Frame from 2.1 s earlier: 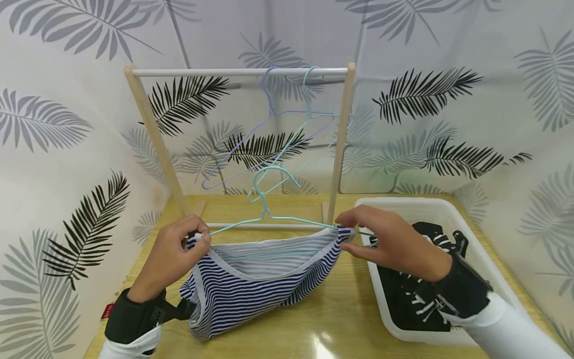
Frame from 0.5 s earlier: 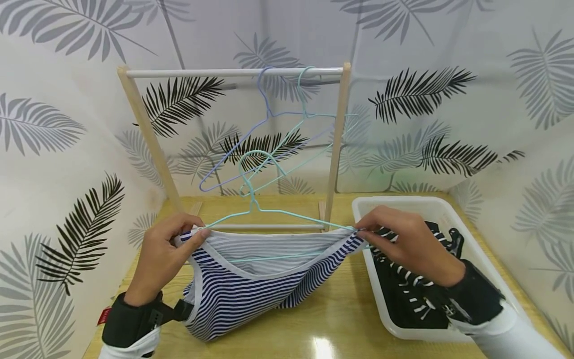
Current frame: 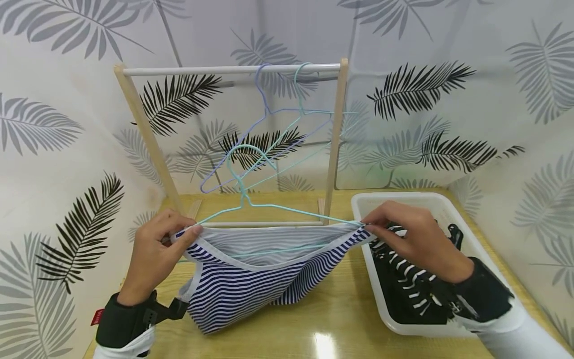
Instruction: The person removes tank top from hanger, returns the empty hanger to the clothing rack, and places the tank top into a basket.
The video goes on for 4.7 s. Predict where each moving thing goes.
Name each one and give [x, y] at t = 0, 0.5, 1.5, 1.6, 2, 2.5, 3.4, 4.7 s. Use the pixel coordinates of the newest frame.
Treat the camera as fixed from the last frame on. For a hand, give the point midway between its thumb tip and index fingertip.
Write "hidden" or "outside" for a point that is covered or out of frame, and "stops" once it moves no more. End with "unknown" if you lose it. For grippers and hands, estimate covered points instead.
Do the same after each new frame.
navy and white striped tank top: [262, 274] [261, 271] [260, 279] [259, 280] [258, 282] [258, 286] stops
mint green clothes hanger: [250, 215] [243, 212] [263, 203] [263, 204] [272, 210] [278, 214] [279, 217] [282, 225]
left hand: [206, 226] [198, 225] [216, 221] [218, 221] [224, 223] [229, 225] [229, 227] [234, 230]
right hand: [362, 224] [367, 221] [345, 243] [344, 246] [337, 261] [328, 284] [313, 290] [335, 227]

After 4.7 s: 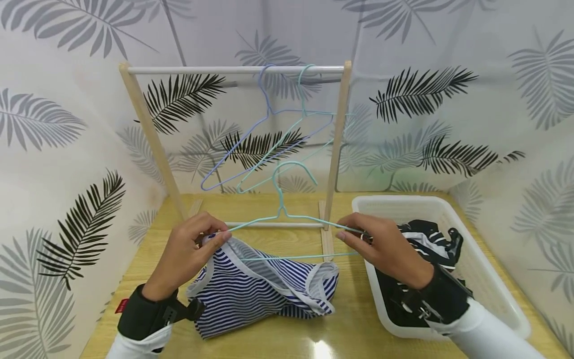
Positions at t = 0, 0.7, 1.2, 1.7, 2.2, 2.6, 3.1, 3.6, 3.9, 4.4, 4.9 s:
mint green clothes hanger: [283, 225] [297, 223] [311, 218] [328, 213] [338, 205] [338, 205] [335, 207] [328, 210] [328, 209] [316, 215] [310, 213]
left hand: [235, 230] [236, 232] [233, 228] [225, 229] [212, 229] [226, 236] [249, 250] [259, 255] [242, 235] [248, 223] [240, 221]
right hand: [336, 228] [351, 226] [365, 221] [381, 219] [389, 214] [389, 215] [387, 216] [382, 218] [380, 217] [369, 220] [361, 218]

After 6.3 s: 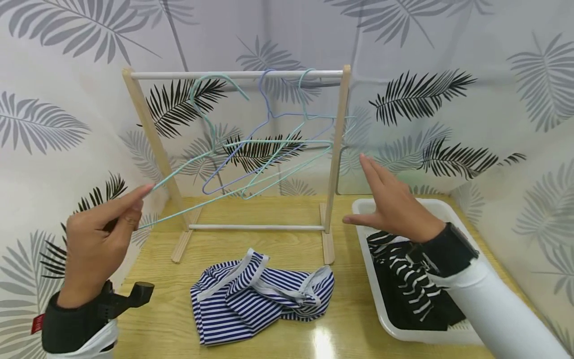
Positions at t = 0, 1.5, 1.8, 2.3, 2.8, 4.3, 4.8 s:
mint green clothes hanger: [223, 162] [156, 133] [165, 133] [181, 130] [195, 130] [209, 135] [209, 134]
left hand: [157, 194] [92, 177] [110, 169] [137, 160] [154, 156] [164, 162] [162, 162]
right hand: [349, 187] [330, 161] stops

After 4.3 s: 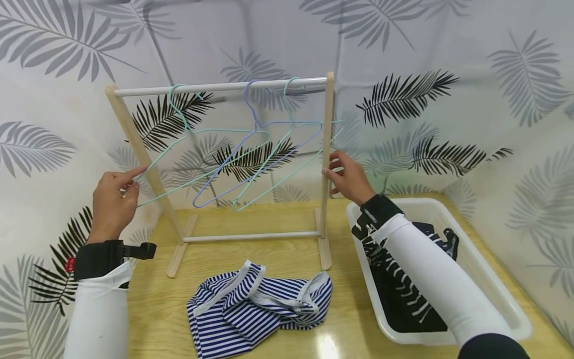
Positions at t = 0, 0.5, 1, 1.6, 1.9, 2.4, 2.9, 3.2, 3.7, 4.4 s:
left hand: [153, 175] [151, 176] [158, 178] [187, 191] [199, 198] [219, 214] [239, 227] [250, 238] [270, 268] [281, 301]
right hand: [323, 167] [323, 167] [323, 166] [323, 166] [326, 172] [349, 182] [375, 197] [384, 205] [404, 213] [437, 228]

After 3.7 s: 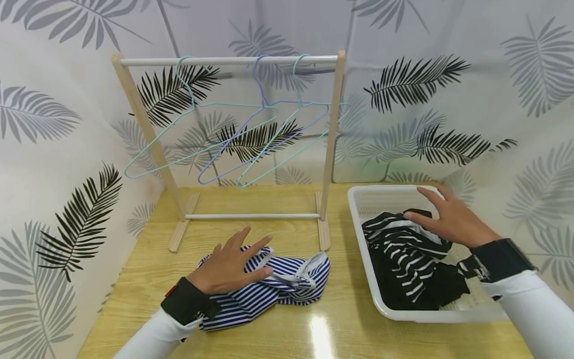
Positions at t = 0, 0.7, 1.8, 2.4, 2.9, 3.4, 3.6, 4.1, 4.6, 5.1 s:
navy and white striped tank top: [262, 288] [262, 284] [262, 286] [263, 290] [259, 291] [263, 279] [268, 267] [299, 244] [341, 226] [405, 233]
left hand: [273, 248] [281, 280] [277, 285] [270, 281] [262, 277] [263, 257] [267, 247] [296, 225] [333, 208] [390, 209]
right hand: [405, 200] [436, 216] [449, 226] stops

